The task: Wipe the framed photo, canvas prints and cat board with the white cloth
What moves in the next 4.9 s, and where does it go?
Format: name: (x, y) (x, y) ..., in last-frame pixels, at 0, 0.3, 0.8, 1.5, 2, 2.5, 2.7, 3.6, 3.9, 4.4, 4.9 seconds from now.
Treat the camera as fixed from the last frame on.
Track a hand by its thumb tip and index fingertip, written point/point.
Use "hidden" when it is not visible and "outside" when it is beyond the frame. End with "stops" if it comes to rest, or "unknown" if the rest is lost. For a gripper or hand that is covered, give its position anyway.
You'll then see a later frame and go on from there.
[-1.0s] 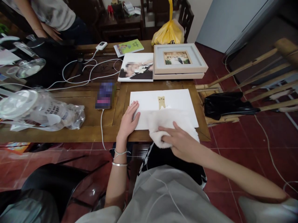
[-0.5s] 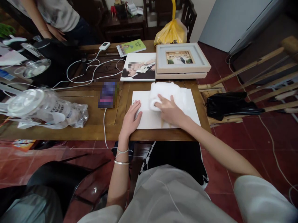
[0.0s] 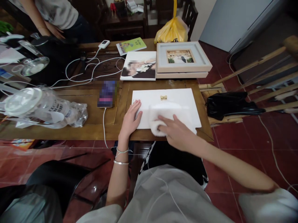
white cloth: (170, 118) (164, 92) (160, 124) (162, 126) (144, 92) (185, 89) (193, 117) (187, 101) (192, 123) (184, 87) (192, 122)
right hand: (169, 131)/(156, 129) (157, 105)/(147, 102) (158, 140)/(148, 140) (159, 143)/(149, 143) (141, 97)/(131, 98) (185, 98)/(178, 100) (202, 136)/(193, 138) (193, 118)/(186, 118) (204, 143)/(195, 145) (186, 100)/(184, 99) (206, 138)/(199, 141)

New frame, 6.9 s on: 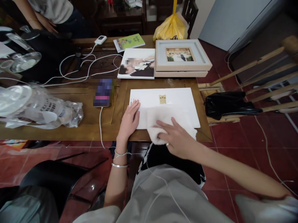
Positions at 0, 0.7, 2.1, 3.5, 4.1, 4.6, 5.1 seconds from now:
white cloth: (169, 123) (165, 111) (160, 92) (186, 93) (199, 118) (175, 119) (229, 114)
dark wedding print with white cat-stand back: (163, 107) (163, 107) (163, 107) (163, 107) (163, 107) (163, 111) (220, 66)
left hand: (139, 111)/(143, 103) (139, 112)/(143, 103) (140, 112)/(143, 104) (140, 113)/(143, 105) (137, 112)/(131, 102) (115, 113)/(117, 101) (140, 125)/(138, 114)
right hand: (169, 139)/(156, 138) (160, 128)/(149, 126) (157, 103)/(148, 104) (192, 97)/(187, 100) (211, 137)/(212, 140) (172, 138)/(177, 141) (211, 101)/(210, 100)

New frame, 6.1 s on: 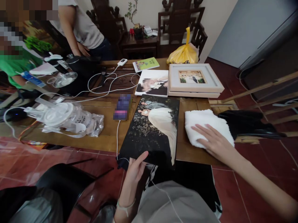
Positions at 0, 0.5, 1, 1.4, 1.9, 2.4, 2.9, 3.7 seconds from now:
dark wedding print with white cat-stand back: (153, 128) (147, 125) (145, 124) (145, 117) (148, 104) (148, 99) (150, 98) hidden
white wedding portrait canvas print: (153, 82) (153, 82) (153, 82) (150, 77) (148, 75) (151, 83) stops
left hand: (147, 150)/(138, 141) (144, 144)/(137, 136) (141, 142)/(134, 136) (141, 131)/(136, 126) (146, 108)/(145, 106) (152, 98)/(148, 95) (152, 91)/(155, 94) (152, 94)/(153, 95)
right hand: (201, 142)/(200, 145) (161, 97)/(159, 94) (155, 95)/(154, 86) (160, 83)/(154, 79) (162, 84)/(153, 77) (158, 92)/(152, 86) (162, 95)/(153, 89) (211, 88)/(214, 85)

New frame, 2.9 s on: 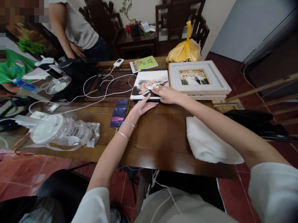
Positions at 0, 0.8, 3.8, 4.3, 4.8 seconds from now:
white cloth: (210, 144) (210, 144) hidden (235, 139) (224, 124)
framed wedding photo with golden background: (195, 77) (194, 78) (186, 153) (183, 139) (184, 138)
left hand: (150, 95)/(154, 97) (151, 98)/(152, 99) (155, 152)/(149, 147) (158, 138)/(153, 131) (154, 137)/(165, 129)
right hand: (161, 98)/(151, 92) (216, 90)/(218, 85) unknown

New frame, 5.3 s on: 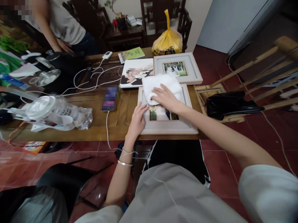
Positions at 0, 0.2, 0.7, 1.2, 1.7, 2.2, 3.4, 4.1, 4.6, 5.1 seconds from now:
white cloth: (162, 89) (184, 84) (197, 118) (191, 96) (188, 101) (183, 103) (182, 124) (182, 112) (178, 87) (179, 121)
right hand: (157, 99)/(152, 99) (180, 95)/(173, 96) (204, 135)/(187, 132) (192, 110)/(179, 107) (189, 114)/(176, 110) (182, 116)/(171, 117) (188, 139)/(169, 139) (182, 125)/(167, 124) (177, 103)/(165, 97) (181, 133)/(164, 133)

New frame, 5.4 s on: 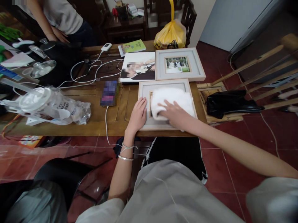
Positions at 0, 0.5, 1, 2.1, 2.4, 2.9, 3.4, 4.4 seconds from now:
white cloth: (171, 103) (171, 105) (160, 93) (168, 112) (199, 113) (197, 87) (207, 125) (184, 79)
left hand: (146, 108)/(150, 99) (143, 108)/(149, 99) (144, 105)/(144, 93) (146, 107)/(149, 99) stops
right hand: (173, 116)/(157, 113) (169, 117)/(156, 117) (154, 104)/(148, 104) (159, 125)/(157, 126) (187, 127)/(180, 128) (193, 100)/(182, 98) (206, 137)/(188, 133) (176, 87)/(171, 88)

